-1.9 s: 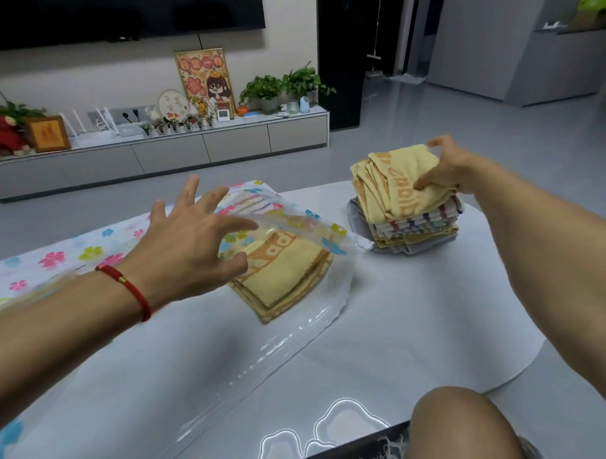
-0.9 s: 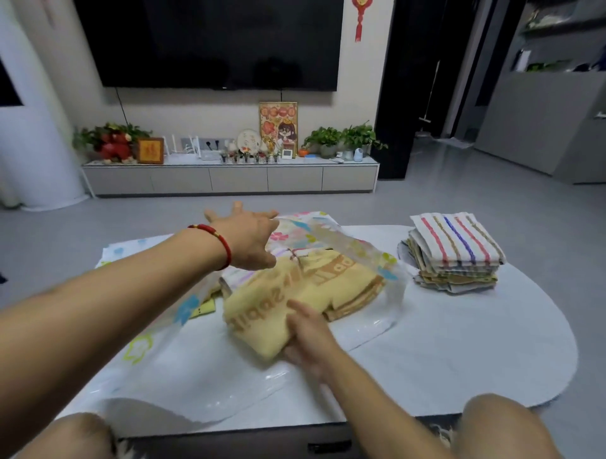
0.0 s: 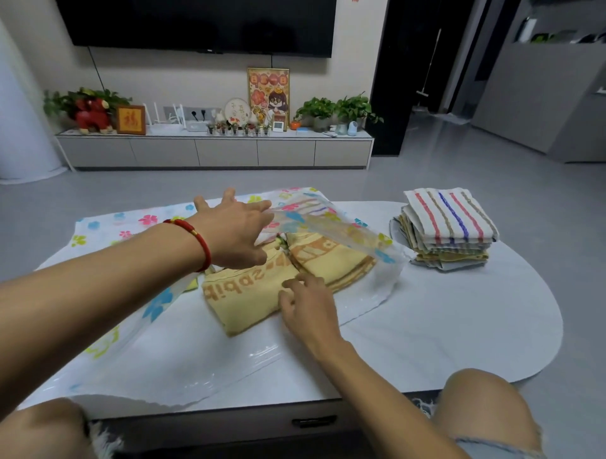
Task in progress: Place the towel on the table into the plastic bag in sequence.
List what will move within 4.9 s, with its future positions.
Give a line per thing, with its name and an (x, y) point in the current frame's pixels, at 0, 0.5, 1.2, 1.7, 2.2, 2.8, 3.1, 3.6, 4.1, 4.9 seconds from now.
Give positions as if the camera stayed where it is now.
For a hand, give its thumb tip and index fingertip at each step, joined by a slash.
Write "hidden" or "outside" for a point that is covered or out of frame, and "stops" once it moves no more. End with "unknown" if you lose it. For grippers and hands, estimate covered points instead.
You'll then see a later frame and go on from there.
clear plastic bag with flower print: (223, 284) (236, 276) (257, 265) (216, 274) (216, 269) (223, 274) (223, 276) (226, 273) (255, 258) (212, 278)
yellow towel with orange lettering: (251, 292) (264, 302) stops
white towel with red, brown and blue stripes: (450, 216) (450, 216) (446, 213) (468, 293) (248, 268) (257, 282) stops
blue striped towel: hidden hidden hidden (444, 218) (444, 218) (444, 218) (444, 218) (444, 218) (438, 214) (478, 309)
left hand: (267, 253)/(273, 215) (312, 246)/(313, 215) (318, 240)/(306, 210) (257, 258)/(252, 229) (243, 224)/(239, 186) (268, 245)/(265, 212) (267, 256)/(273, 216) (302, 254)/(301, 228) (316, 248)/(313, 231) (238, 280)/(227, 264)
right hand: (286, 292)/(288, 285) (370, 273)/(368, 281) (464, 219)/(468, 204) (482, 272)/(459, 249) (259, 286)/(261, 271) (258, 304)/(275, 284) (285, 288)/(284, 274) (364, 277)/(355, 275) (459, 221)/(471, 218) (488, 291)/(453, 252)

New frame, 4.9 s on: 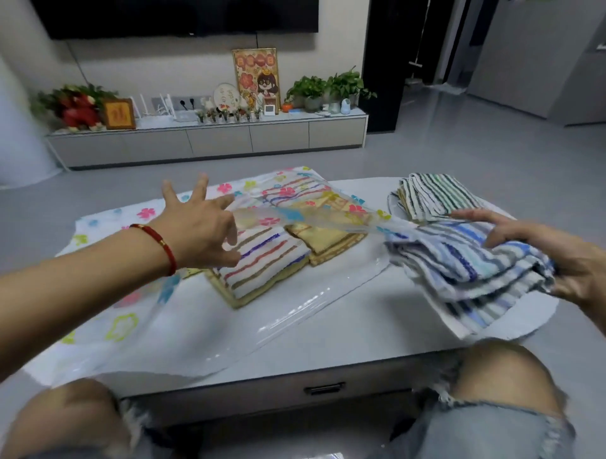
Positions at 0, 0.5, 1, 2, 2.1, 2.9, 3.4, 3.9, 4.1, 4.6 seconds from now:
clear plastic bag with flower print: (218, 260) (224, 253) (225, 256) (236, 257) (239, 255) (247, 253) (216, 262) (234, 252) stops
blue striped towel: (473, 270) (185, 254) (172, 295) (180, 325) stops
green striped towel: (436, 195) (436, 195) (436, 195) (436, 195) (436, 195) (454, 212) (440, 266) (191, 259) (172, 284) (173, 282)
left hand: (243, 260)/(231, 247) (162, 278)/(165, 222) (172, 289)/(180, 231) (303, 252)/(296, 224) (310, 245)/(297, 222) (290, 244)/(269, 223) (207, 280)/(189, 250) (128, 295)/(155, 206) (132, 301)/(153, 201) (152, 309)/(162, 210)
right hand: (483, 252)/(449, 218) (194, 257)/(200, 235) (152, 322)/(158, 296) (445, 211)/(434, 210) (454, 198)/(446, 196) (461, 218)/(459, 199) (463, 255)/(445, 223) (200, 255)/(204, 232) (154, 305)/(164, 284) (140, 302)/(154, 287)

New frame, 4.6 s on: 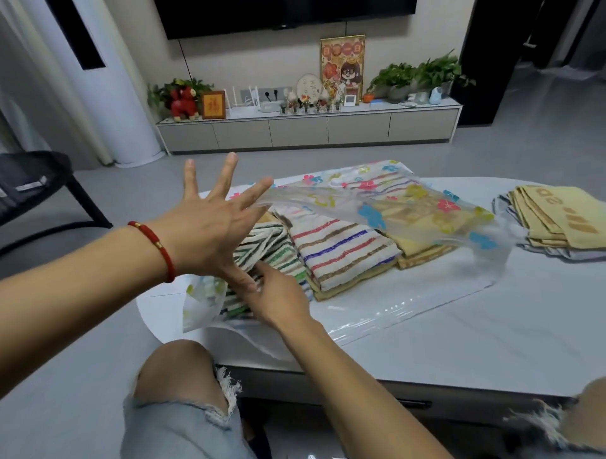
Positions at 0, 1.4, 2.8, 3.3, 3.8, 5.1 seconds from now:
clear plastic bag with flower print: (331, 246) (373, 238) (325, 248) (334, 251) (363, 240) (324, 250)
green striped towel: (263, 265) (239, 259) stops
yellow towel with orange logo: (561, 219) (558, 215) (372, 221) (381, 229) stops
grey towel: (559, 253) (559, 253) (559, 253) (559, 253) (546, 226) (306, 230)
left hand: (257, 291)/(269, 196) (443, 222)/(420, 199) (368, 190)/(349, 158) (398, 219)/(378, 191) (419, 216)/(397, 186) (318, 187)/(290, 183)
right hand: (238, 280)/(248, 268) (580, 214)/(603, 216) (372, 234)/(376, 218) (477, 259)/(466, 263) (589, 228)/(598, 224) (316, 248)/(322, 222)

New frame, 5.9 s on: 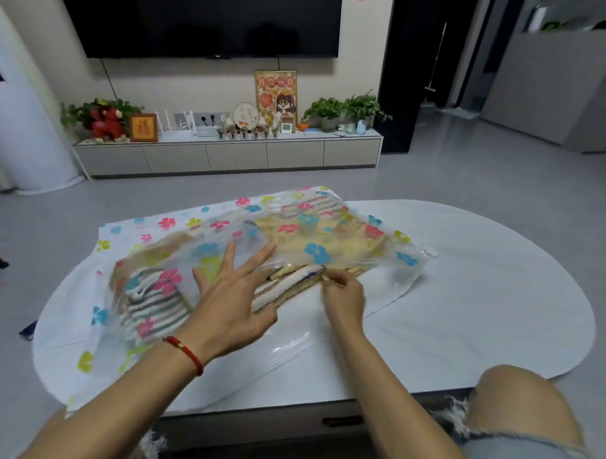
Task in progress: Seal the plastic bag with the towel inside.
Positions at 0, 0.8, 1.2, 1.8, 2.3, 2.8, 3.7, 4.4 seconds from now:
clear plastic bag with flower print: (241, 270) (264, 272) (271, 276) (293, 273) (296, 276) (296, 278) (291, 280) (287, 277)
left hand: (274, 307)/(286, 260) (260, 320)/(269, 309) (399, 339)/(377, 338) (470, 330)/(462, 328) (446, 341)/(449, 339) (457, 334)/(444, 339) (393, 346)/(382, 344) (288, 346)/(276, 343)
right hand: (327, 287)/(323, 273) (371, 361)/(370, 350) (459, 311)/(469, 333) (467, 326)/(473, 328) (460, 319)/(469, 341) (469, 330)/(494, 345) (412, 346)/(398, 332) (368, 369)/(367, 335)

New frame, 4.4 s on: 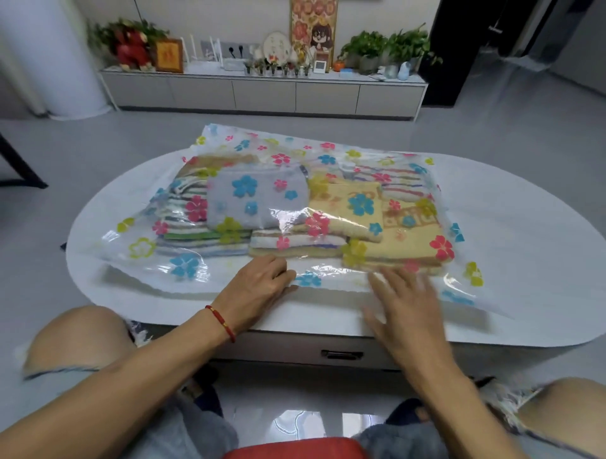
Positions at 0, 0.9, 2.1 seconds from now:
clear plastic bag with flower print: (303, 216) (299, 225) (300, 229)
left hand: (297, 280)/(286, 277) (208, 275)/(201, 276) (153, 281)/(155, 257)
right hand: (373, 312)/(377, 281) (278, 299)/(275, 276) (240, 315)/(232, 287)

